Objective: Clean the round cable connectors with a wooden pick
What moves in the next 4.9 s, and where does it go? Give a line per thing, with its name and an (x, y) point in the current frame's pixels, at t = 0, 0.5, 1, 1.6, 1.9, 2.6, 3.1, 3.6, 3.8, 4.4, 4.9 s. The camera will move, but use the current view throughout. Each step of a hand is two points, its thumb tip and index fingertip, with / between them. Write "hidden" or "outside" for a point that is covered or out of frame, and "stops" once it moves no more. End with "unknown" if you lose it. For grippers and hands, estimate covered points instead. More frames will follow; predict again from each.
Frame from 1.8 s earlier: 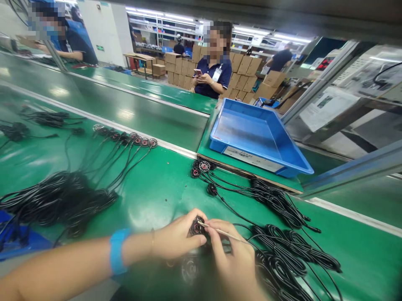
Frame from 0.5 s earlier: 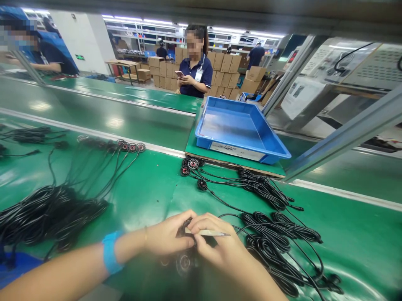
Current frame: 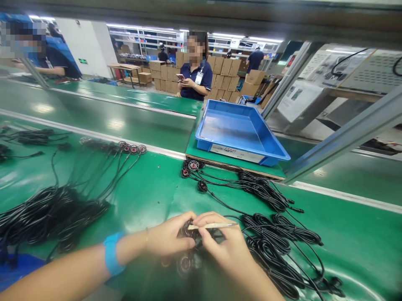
wooden pick: (212, 226) (207, 226) (200, 230) (215, 229) (211, 223) (212, 222) (211, 223) (210, 223) (211, 223) (213, 231) (208, 230)
round black connector with cable: (190, 231) (187, 231) (188, 229) (188, 221) stops
left hand: (196, 245)/(199, 231) (194, 245)/(198, 231) (193, 246)/(197, 233) (193, 231)/(196, 218) (194, 233)/(197, 222) (194, 232)/(196, 222) (192, 230)/(195, 220) (193, 230)/(195, 219) (192, 233)/(195, 221) (196, 230)/(196, 220) (198, 232)/(197, 224)
right hand: (200, 228)/(196, 228) (199, 227)/(191, 228) (196, 230)/(188, 235) (201, 223)/(199, 227) (198, 220)/(199, 227) (197, 217)/(198, 226) (197, 215)/(198, 225) (196, 219)/(196, 227) (196, 218)/(197, 228) (199, 224)/(197, 229) (195, 223)/(194, 231)

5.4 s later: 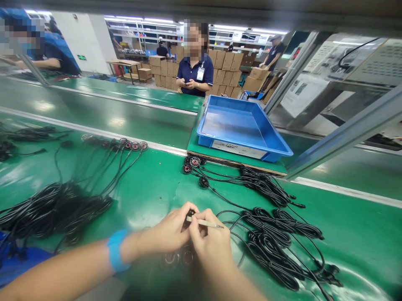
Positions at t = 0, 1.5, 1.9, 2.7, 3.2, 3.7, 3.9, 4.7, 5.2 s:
wooden pick: (206, 222) (211, 219) (205, 220) (227, 211) (200, 198) stops
round black connector with cable: (189, 218) (188, 216) (189, 220) (186, 213) (186, 215) (186, 213) (186, 216) (187, 217) (178, 234)
left hand: (199, 226)/(200, 220) (195, 228)/(199, 217) (193, 231)/(197, 224) (194, 221)/(195, 213) (192, 222)/(196, 219) (188, 215)/(194, 215) (187, 218)/(193, 217) (189, 221)/(193, 223) (192, 200)/(192, 185)
right hand: (195, 219)/(193, 226) (200, 218)/(196, 218) (198, 219)/(195, 224) (216, 209)/(212, 212) (207, 199)/(206, 201) (197, 221)/(195, 220) (197, 225)/(196, 225) (199, 220)/(200, 222) (219, 194)/(218, 197)

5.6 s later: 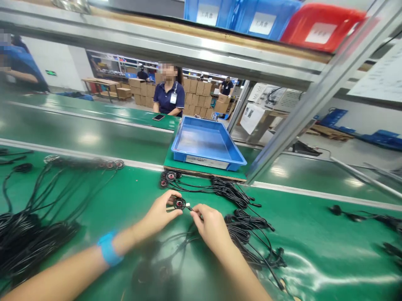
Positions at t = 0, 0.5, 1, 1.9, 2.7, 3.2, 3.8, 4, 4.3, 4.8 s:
round black connector with cable: (180, 203) (167, 214) (165, 215) (165, 225) (162, 215) (164, 219) (166, 223) (164, 220) (162, 223) (161, 213)
left hand: (180, 211)/(181, 198) (167, 221)/(172, 204) (163, 212)/(171, 206) (165, 213)/(174, 219) (161, 208)/(170, 207) (165, 219)/(173, 212) (166, 218)/(176, 213) (164, 216)/(174, 212) (164, 211)/(176, 215) (160, 213)/(169, 201)
right hand: (192, 213)/(192, 216) (181, 225)/(178, 224) (183, 226)/(179, 223) (175, 235)/(164, 224) (178, 226)/(175, 222) (181, 226)/(177, 221) (179, 228)/(175, 223) (180, 227)/(177, 223) (180, 227)/(176, 220) (181, 225)/(177, 217)

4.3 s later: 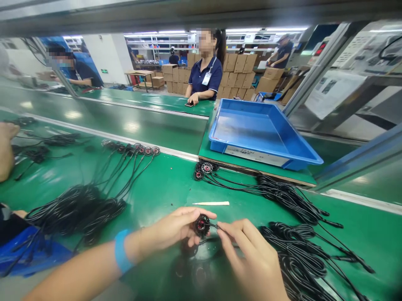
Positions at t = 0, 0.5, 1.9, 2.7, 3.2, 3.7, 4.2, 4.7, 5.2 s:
round black connector with cable: (202, 225) (201, 214) (206, 217) (206, 220) (206, 218) (202, 221) (202, 223) (200, 227) (203, 226)
left hand: (203, 211)/(216, 217) (200, 215)/(209, 201) (206, 228)/(208, 207) (206, 223)/(210, 207) (207, 225)/(212, 207) (204, 225)/(211, 214) (205, 224)/(211, 215) (208, 224)/(211, 221) (206, 229)/(212, 216)
right hand: (223, 234)/(218, 225) (225, 234)/(219, 222) (224, 238)/(217, 239) (222, 236)/(219, 231) (220, 233)/(221, 240) (210, 238)/(210, 244) (209, 237)/(209, 246) (209, 242)/(209, 249) (211, 238)/(211, 249)

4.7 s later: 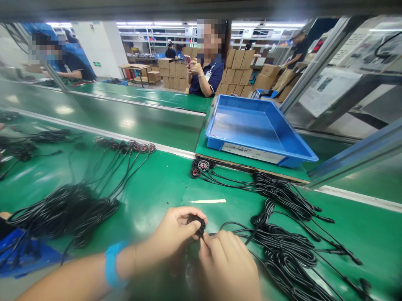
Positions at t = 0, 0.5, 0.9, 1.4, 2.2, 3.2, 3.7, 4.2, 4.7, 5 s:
left hand: (204, 223)/(207, 220) (202, 228)/(208, 214) (204, 225)/(210, 214) (204, 232)/(210, 218) (203, 225)/(210, 213) (202, 228)/(211, 215) (201, 230)/(205, 220) (202, 232)/(202, 226) (200, 233)/(207, 228) (196, 236)/(205, 237)
right hand: (206, 241)/(206, 248) (208, 237)/(207, 248) (209, 237)/(209, 248) (209, 240)/(210, 252) (210, 237)/(212, 246) (216, 235)/(212, 231) (209, 235)/(203, 233) (206, 240)/(201, 236) (209, 243)/(201, 238) (211, 247)/(205, 244)

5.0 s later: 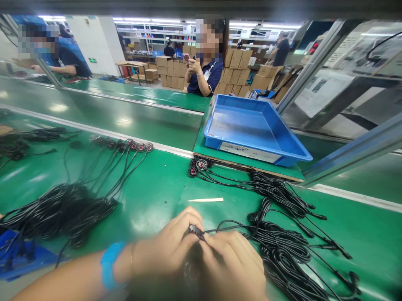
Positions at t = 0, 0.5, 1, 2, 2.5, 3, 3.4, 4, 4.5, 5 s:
wooden pick: (206, 200) (206, 200) (206, 200) (206, 200) (211, 200) (237, 212) (220, 222) (215, 214) (208, 217) (212, 219)
round black connector with cable: (194, 232) (196, 230) (195, 238) (201, 232) (202, 217) (196, 213) (197, 220) (197, 222) (198, 228) (196, 226)
left hand: (195, 234)/(203, 235) (196, 233)/(204, 234) (196, 241)/(208, 243) (201, 242)/(212, 228) (205, 220)/(207, 205) (206, 222)/(206, 204) (204, 225)/(207, 214) (205, 228)/(208, 218) (201, 235)/(207, 225) (201, 236)/(206, 228)
right hand: (209, 245)/(204, 242) (207, 238)/(207, 244) (207, 243)/(204, 244) (204, 232)/(208, 240) (223, 203)/(215, 198) (221, 210)/(219, 212) (207, 220)/(202, 219) (206, 217)/(201, 219) (202, 220)/(196, 224) (203, 221)/(196, 226)

